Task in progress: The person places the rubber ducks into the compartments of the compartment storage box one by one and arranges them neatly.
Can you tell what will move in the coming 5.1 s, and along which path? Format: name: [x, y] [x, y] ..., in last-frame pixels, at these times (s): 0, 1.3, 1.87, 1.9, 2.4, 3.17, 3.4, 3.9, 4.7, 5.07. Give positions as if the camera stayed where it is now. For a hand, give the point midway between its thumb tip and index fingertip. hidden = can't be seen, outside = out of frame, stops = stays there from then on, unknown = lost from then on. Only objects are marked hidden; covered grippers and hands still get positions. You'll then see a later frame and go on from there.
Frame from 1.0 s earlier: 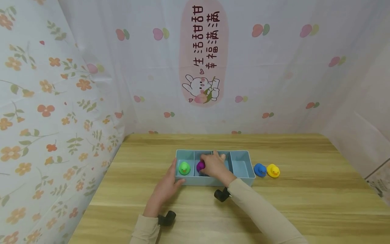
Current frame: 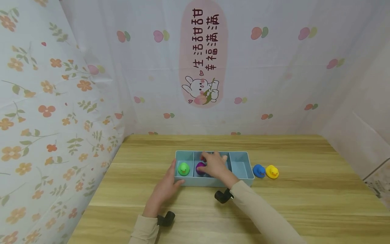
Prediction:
right hand: [201, 165] [218, 160] [229, 157] [230, 157] [240, 157] [260, 156] [266, 158] [273, 162] [273, 171] [274, 171]

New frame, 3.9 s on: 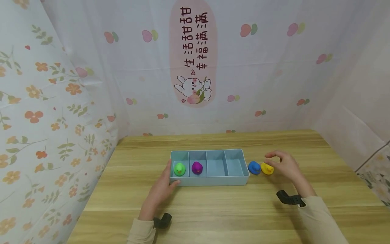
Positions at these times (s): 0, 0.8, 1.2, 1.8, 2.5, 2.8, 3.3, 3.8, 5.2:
yellow rubber duck: [268, 168] [267, 167] [267, 167] [268, 164] [260, 156] [255, 155] [243, 154] [230, 156] [215, 166]
right hand: [267, 158] [268, 167] [269, 168] [271, 164] [264, 157] [258, 155] [246, 155] [233, 157] [217, 169]

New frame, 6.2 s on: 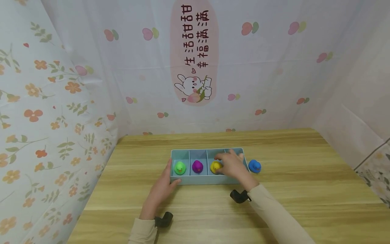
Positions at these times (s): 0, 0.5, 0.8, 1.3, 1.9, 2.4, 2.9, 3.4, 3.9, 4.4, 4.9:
blue rubber duck: [255, 166] [255, 166] [255, 166] [255, 166] [255, 166] [255, 165] [256, 165] [256, 159] [247, 155] [238, 158] [235, 160]
right hand: [216, 167] [224, 161] [233, 159] [249, 157] [257, 161] [257, 165] [258, 166] [258, 159] [251, 155] [240, 159] [237, 162]

